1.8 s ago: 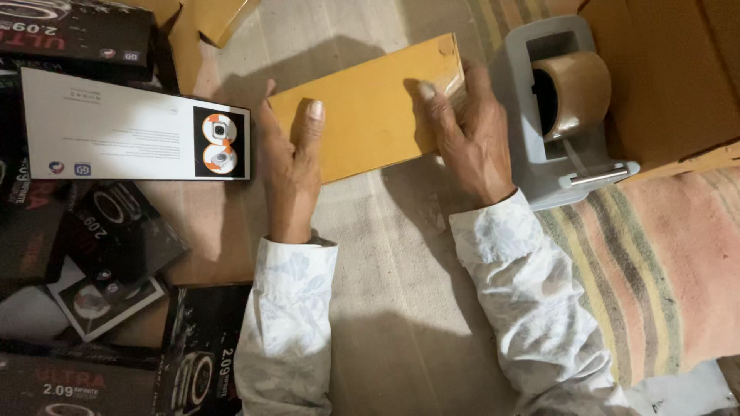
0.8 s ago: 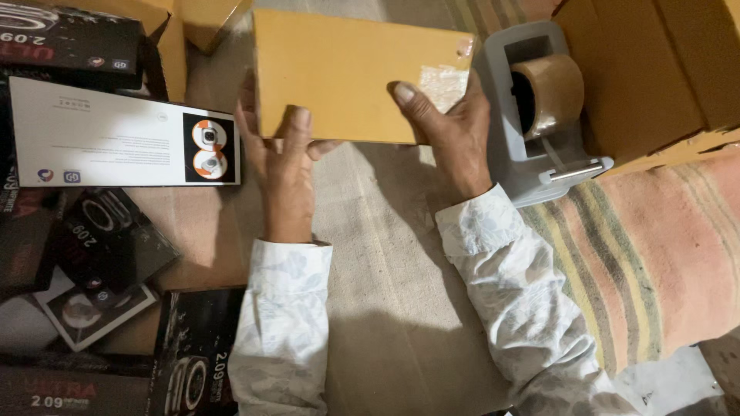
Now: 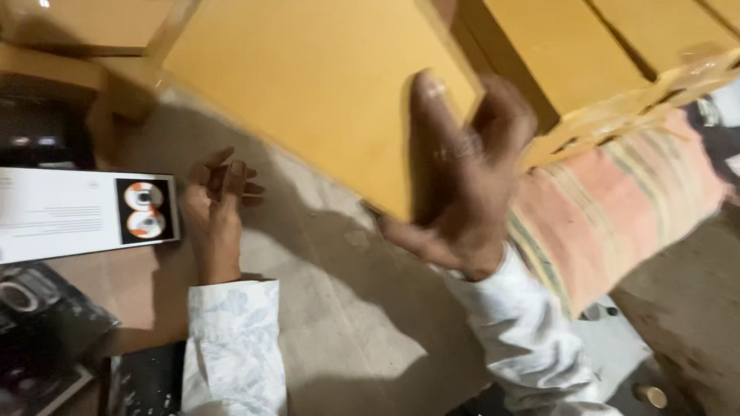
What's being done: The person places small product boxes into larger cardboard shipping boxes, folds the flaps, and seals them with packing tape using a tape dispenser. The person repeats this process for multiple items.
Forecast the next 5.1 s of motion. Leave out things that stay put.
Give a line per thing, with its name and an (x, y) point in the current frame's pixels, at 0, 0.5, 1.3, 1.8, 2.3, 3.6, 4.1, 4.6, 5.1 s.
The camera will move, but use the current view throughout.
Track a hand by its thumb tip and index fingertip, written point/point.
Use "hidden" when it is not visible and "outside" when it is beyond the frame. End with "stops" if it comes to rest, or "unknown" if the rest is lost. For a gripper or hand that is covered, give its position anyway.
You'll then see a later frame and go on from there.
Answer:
tan cardboard shipping box: (318, 87) (601, 39) hidden hidden hidden hidden hidden hidden hidden
tan cardboard shipping box with seam: hidden (235, 15) (235, 15) (236, 7) (317, 170) (248, 160) (210, 142) (288, 137) (245, 168)
black Ultra smartwatch box: (148, 381) (148, 381) (148, 381) (148, 381) (148, 381) (342, 104) (300, 129) (300, 129) (319, 124)
left hand: (236, 165)/(232, 151) (242, 164)/(241, 156) (235, 162)/(235, 170) (195, 147)/(219, 154) (208, 171)/(230, 135) (175, 163)/(170, 154) (157, 173)/(137, 161) (323, 204)/(175, 121) (324, 188)/(206, 111)
right hand: (376, 199)/(438, 86) (585, 72)/outside (245, 120)/(254, 82) outside/(186, 15) (291, 86)/(282, 89) (369, 112)/(390, 110) (296, 168)/(319, 131) (364, 128)/(356, 122) (333, 141)/(343, 115)

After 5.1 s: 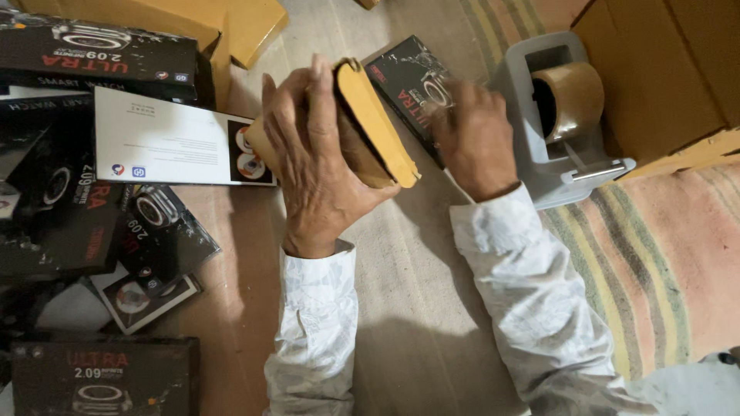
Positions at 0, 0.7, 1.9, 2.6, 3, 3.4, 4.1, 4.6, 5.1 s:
tan cardboard shipping box with seam: (341, 129) (339, 131) (301, 150) (333, 153) (399, 148) (412, 160) (383, 139) (388, 124) (410, 132)
black Ultra smartwatch box: (416, 92) (501, 64) (467, 79) hidden hidden hidden hidden hidden hidden
left hand: (415, 161)/(322, 66) (404, 182)/(367, 88) (403, 150)/(335, 73) (400, 145)/(263, 112) (414, 139)/(317, 83) (406, 176)/(345, 108) (399, 144)/(320, 93) (412, 195)/(327, 57) (453, 176)/(365, 87)
right hand: (429, 112)/(444, 85) (517, 78)/(473, 69) (411, 138)/(437, 102) (395, 180)/(413, 134) (464, 102)/(454, 86) (510, 114)/(461, 100) (415, 137)/(428, 97) (473, 140)/(440, 89) (435, 163)/(455, 79)

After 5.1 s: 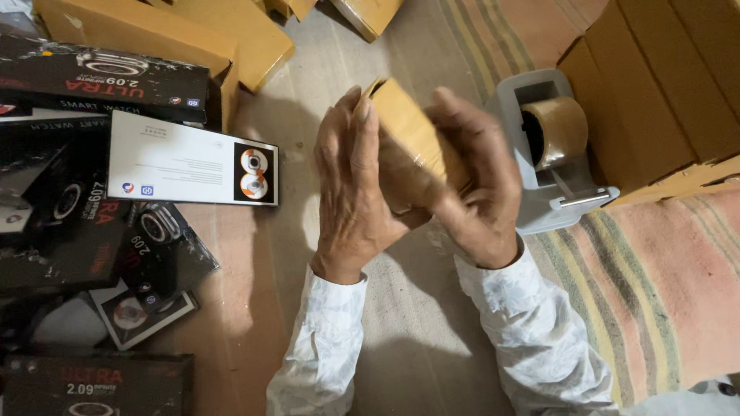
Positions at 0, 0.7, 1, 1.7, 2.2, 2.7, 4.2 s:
tan cardboard shipping box with seam: (407, 148) (380, 176) (376, 173) (324, 128) (342, 122) (369, 126) (405, 170)
left hand: (448, 190)/(367, 110) (362, 168)/(311, 136) (342, 162)/(301, 138) (336, 146)/(316, 132) (327, 150)/(332, 136) (364, 175)/(349, 196) (426, 237)/(365, 106)
right hand: (430, 176)/(447, 102) (441, 148)/(445, 121) (438, 156)/(444, 119) (388, 179)/(384, 155) (356, 202)/(407, 102) (408, 194)/(458, 76) (449, 219)/(454, 157)

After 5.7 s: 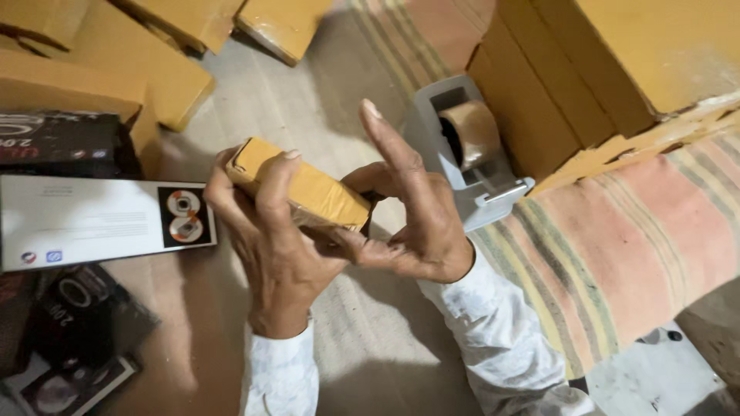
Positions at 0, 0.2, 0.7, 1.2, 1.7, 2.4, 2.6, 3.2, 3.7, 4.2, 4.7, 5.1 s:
tan cardboard shipping box with seam: (303, 191) (308, 210) (317, 233) (323, 249) (369, 258) (365, 269) (364, 269) (358, 263) (366, 263) (363, 260) (342, 250) (343, 258)
strip of clear packing tape: hidden hidden hidden hidden hidden (482, 163) (485, 153) (504, 184) (506, 190) (502, 202) (490, 213) (485, 254)
left hand: (382, 221)/(281, 153) (350, 260)/(230, 151) (331, 253)/(289, 213) (333, 262)/(296, 228) (381, 276)/(347, 240) (380, 290)/(338, 251) (383, 291)/(339, 249) (374, 280)/(338, 246) (374, 280)/(341, 239) (374, 277)/(340, 236) (355, 265)/(318, 227) (361, 273)/(315, 232)
right hand: (336, 243)/(382, 111) (361, 241)/(395, 98) (379, 240)/(401, 107) (455, 222)/(466, 170) (553, 204)/(550, 182) (492, 167)/(501, 133) (503, 156)/(500, 133) (530, 205)/(545, 185) (520, 212)/(541, 192) (513, 218)/(514, 204) (492, 217)/(486, 223) (499, 264)/(503, 271)

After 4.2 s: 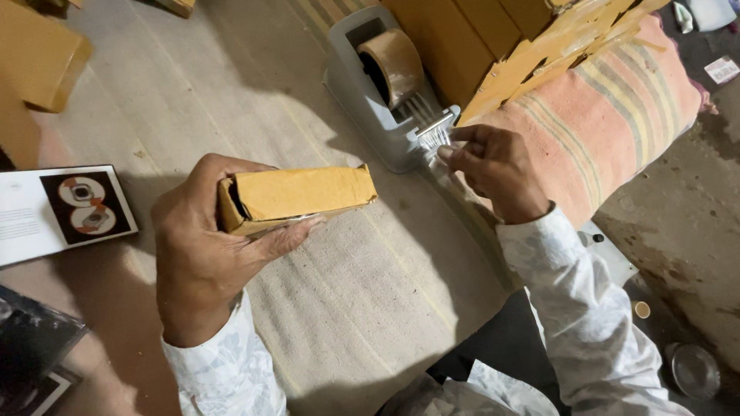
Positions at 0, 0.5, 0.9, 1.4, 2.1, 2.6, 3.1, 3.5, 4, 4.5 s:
tan cardboard shipping box with seam: (298, 199) (274, 191) (277, 200) (267, 190) (258, 185) (232, 189) (232, 191) (207, 187) (207, 185) (220, 193)
strip of clear packing tape: (435, 139) (426, 153) (426, 192) (329, 196) (281, 187) (240, 137) (241, 149) (215, 156) (211, 166) (231, 176)
left hand: (312, 215)/(269, 177) (290, 205)/(244, 170) (298, 213)/(241, 175) (302, 201)/(231, 170) (287, 196)/(225, 166) (227, 191)/(161, 149) (216, 190)/(174, 157) (208, 195)/(112, 148) (201, 178)/(143, 171) (176, 189)/(135, 171)
right hand: (446, 151)/(446, 140) (429, 157)/(425, 165) (440, 199)/(445, 207) (354, 248)/(363, 211) (284, 217)/(190, 40) (258, 180)/(268, 102) (266, 173)/(277, 116) (253, 175)/(269, 101) (229, 167)/(253, 131) (268, 161)/(260, 130)

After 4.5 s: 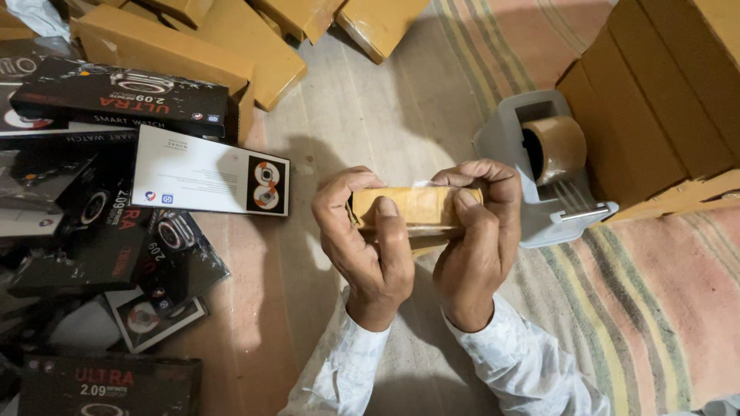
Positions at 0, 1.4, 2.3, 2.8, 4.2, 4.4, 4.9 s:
tan cardboard shipping box with seam: (414, 215) (419, 208) (393, 201) (389, 204) (392, 173) (372, 204) (394, 173)
left hand: (386, 202)/(365, 180) (450, 227)/(383, 187) (365, 166)/(337, 161) (367, 169)/(343, 170) (348, 151)/(338, 160) (368, 178)/(347, 195) (391, 197)/(361, 158)
right hand: (459, 200)/(462, 173) (491, 234)/(457, 163) (468, 141)/(450, 152) (402, 171)/(439, 150) (456, 153)/(454, 141) (391, 180)/(407, 177) (426, 183)/(436, 142)

